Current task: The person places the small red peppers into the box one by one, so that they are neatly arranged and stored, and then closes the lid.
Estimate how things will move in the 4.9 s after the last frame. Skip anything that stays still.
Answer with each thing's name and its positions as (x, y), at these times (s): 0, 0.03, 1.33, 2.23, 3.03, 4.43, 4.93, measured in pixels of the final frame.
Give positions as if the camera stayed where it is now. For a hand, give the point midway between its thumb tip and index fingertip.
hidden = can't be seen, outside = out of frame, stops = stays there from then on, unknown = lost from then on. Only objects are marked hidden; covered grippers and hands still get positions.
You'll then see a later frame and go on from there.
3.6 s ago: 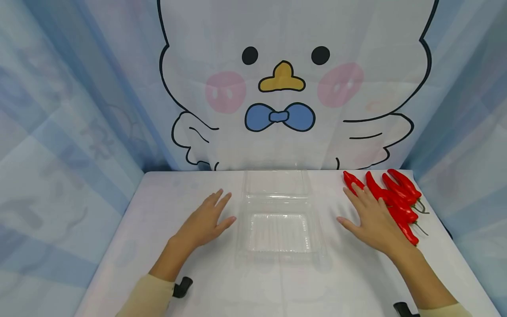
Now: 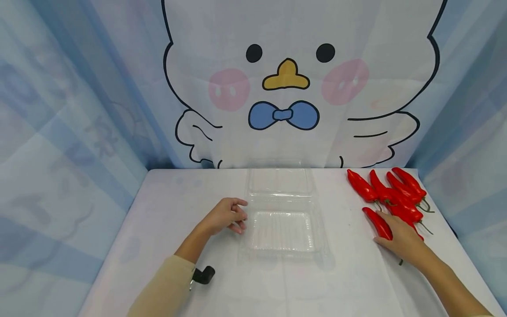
red chili pepper: (379, 224) (379, 224) (373, 219) (354, 204) (328, 200) (286, 209) (279, 212)
right hand: (376, 228) (376, 229) (371, 223) (355, 209) (329, 205) (291, 211) (285, 214)

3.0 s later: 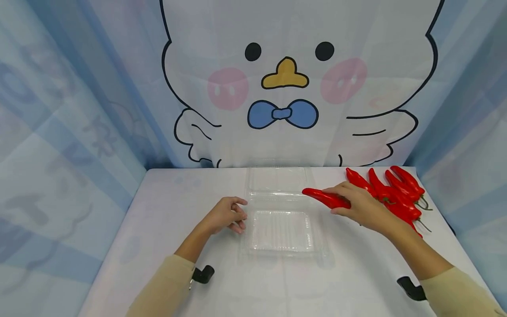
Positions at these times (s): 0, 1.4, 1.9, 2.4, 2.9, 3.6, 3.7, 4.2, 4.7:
red chili pepper: (328, 198) (286, 207) (279, 211) stops
right hand: (329, 204) (291, 209) (284, 212) (281, 214) (281, 215) (282, 213) stops

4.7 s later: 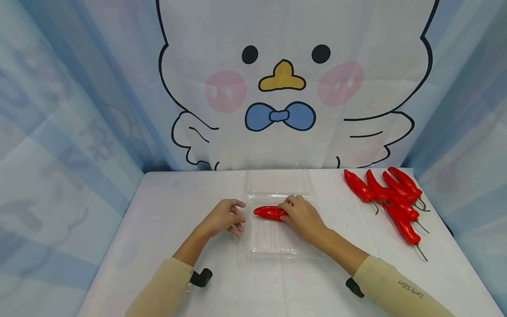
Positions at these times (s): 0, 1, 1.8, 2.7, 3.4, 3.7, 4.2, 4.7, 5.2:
right hand: (281, 213) (292, 214) (323, 207) (366, 212) (396, 219) (398, 220) (397, 223) stops

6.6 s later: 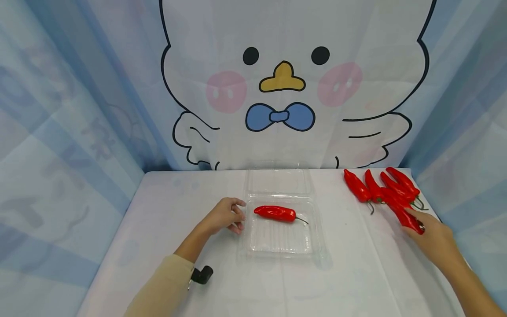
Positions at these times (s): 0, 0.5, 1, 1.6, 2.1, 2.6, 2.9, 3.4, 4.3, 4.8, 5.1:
red chili pepper: (406, 217) (403, 210) (385, 203) (358, 199) (334, 201) (313, 203) (303, 206) (289, 214) (277, 218) (275, 221) (275, 224)
right hand: (404, 220) (402, 214) (382, 206) (360, 203) (337, 204) (315, 207) (306, 209) (294, 214) (281, 220) (280, 223) (280, 225)

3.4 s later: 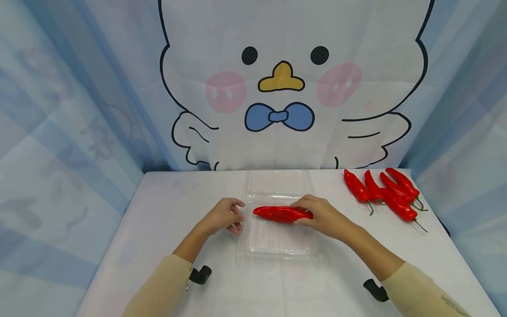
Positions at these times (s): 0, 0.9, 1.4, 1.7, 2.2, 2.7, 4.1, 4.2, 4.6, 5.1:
red chili pepper: (288, 214) (276, 218) (274, 221) stops
right hand: (293, 215) (281, 221) (279, 224) (279, 225) (280, 226) (280, 225) (282, 224) (283, 223) (290, 219) (305, 204)

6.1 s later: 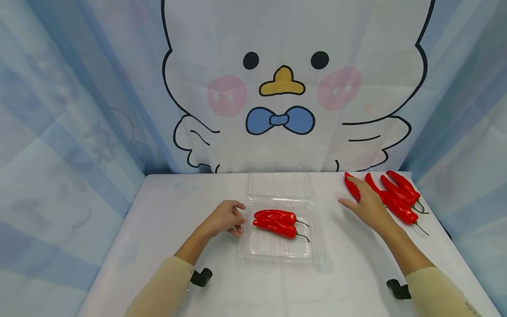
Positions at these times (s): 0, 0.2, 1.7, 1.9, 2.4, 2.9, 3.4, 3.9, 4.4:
right hand: (344, 190) (349, 187) (356, 187) (355, 188) (354, 191) stops

